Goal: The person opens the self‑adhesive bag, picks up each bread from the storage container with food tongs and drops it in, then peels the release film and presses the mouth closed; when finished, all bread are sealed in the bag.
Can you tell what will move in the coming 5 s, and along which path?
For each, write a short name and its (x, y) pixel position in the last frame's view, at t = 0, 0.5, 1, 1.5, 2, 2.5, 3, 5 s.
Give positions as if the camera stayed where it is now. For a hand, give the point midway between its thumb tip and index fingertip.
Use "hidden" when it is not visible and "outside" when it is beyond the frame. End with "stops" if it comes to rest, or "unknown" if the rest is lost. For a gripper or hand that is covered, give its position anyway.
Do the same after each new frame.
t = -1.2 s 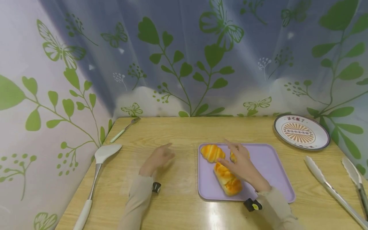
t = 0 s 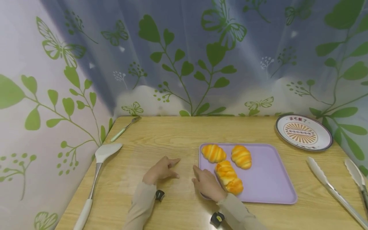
left hand: (180, 165) (177, 166) (176, 167) (165, 165) (164, 167) (162, 165) (157, 156) (157, 152)

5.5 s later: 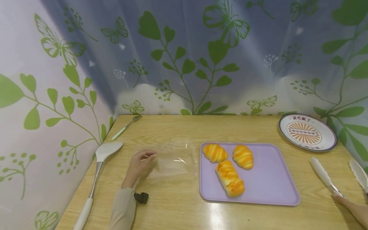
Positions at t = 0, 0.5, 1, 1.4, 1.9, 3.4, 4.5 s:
white-tipped metal tongs: hidden (324, 182) (289, 169) (272, 169) (269, 171) (226, 161) (194, 163)
small striped croissant: (243, 157) (243, 157) (243, 157) (243, 157) (243, 157) (200, 150) (174, 163)

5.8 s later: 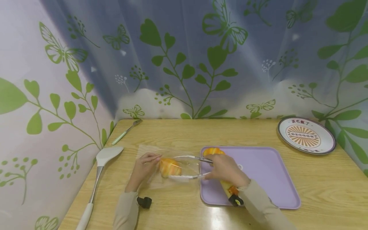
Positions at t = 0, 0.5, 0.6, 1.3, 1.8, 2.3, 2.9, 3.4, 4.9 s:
white-tipped metal tongs: (197, 167) (197, 167) (197, 167) (190, 167) (185, 169) (183, 169) (180, 168) (172, 168) (167, 166)
small striped croissant: (170, 167) (170, 167) (170, 167) (162, 168) (159, 171) (158, 172) (155, 170) (152, 170) (149, 168)
right hand: (203, 165) (203, 164) (203, 165) (198, 165) (192, 166) (189, 167) (186, 165) (184, 165) (175, 165)

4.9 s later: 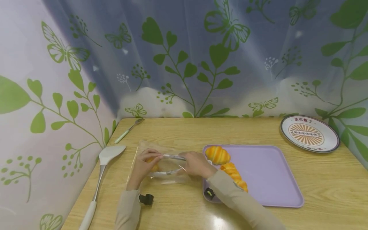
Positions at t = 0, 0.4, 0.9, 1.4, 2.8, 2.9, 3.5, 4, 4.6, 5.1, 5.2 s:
white-tipped metal tongs: (170, 165) (173, 166) (190, 162) (217, 162) (262, 192) (265, 195) (273, 193) (268, 197) (268, 195) (256, 192) (251, 191)
long rectangular bread: (234, 178) (234, 178) (234, 178) (234, 178) (234, 178) (234, 178) (234, 178) (232, 179) (236, 175) (223, 174) (218, 172)
right hand: (178, 164) (181, 164) (197, 160) (224, 162) (268, 193) (272, 196) (280, 192) (276, 199) (277, 198) (263, 195) (257, 192)

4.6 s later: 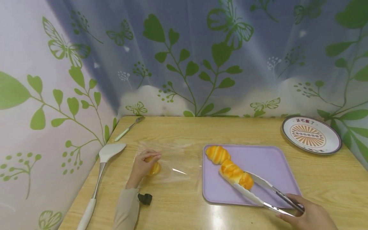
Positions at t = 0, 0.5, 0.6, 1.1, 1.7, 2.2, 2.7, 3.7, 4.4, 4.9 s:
white-tipped metal tongs: (269, 195) (256, 193) (251, 191) (218, 171) (207, 164) (201, 159) (203, 163) (204, 161) (203, 160) (224, 162)
long rectangular bread: (236, 176) (224, 175) (218, 173) (188, 162) (179, 160) (174, 157) (176, 159) (171, 156) stops
right hand: (277, 199) (263, 195) (257, 193) (226, 172) (215, 164) (208, 159) (211, 162) (207, 160) (209, 159) (230, 162)

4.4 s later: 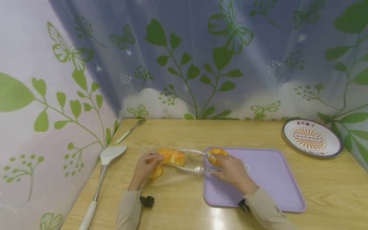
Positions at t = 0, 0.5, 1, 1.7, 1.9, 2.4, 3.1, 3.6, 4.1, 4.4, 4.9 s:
white-tipped metal tongs: (204, 162) (225, 165) (242, 166) (244, 167) (244, 167) (241, 170) (224, 168) (218, 165) (222, 159) (226, 159) (213, 163)
small striped croissant: (218, 157) (218, 157) (218, 157) (219, 157) (219, 158) (213, 160) (195, 164) (189, 164) (192, 157) (196, 156) (185, 164)
right hand: (210, 162) (231, 165) (247, 168) (251, 170) (251, 170) (247, 172) (232, 169) (225, 165) (227, 159) (231, 158) (221, 163)

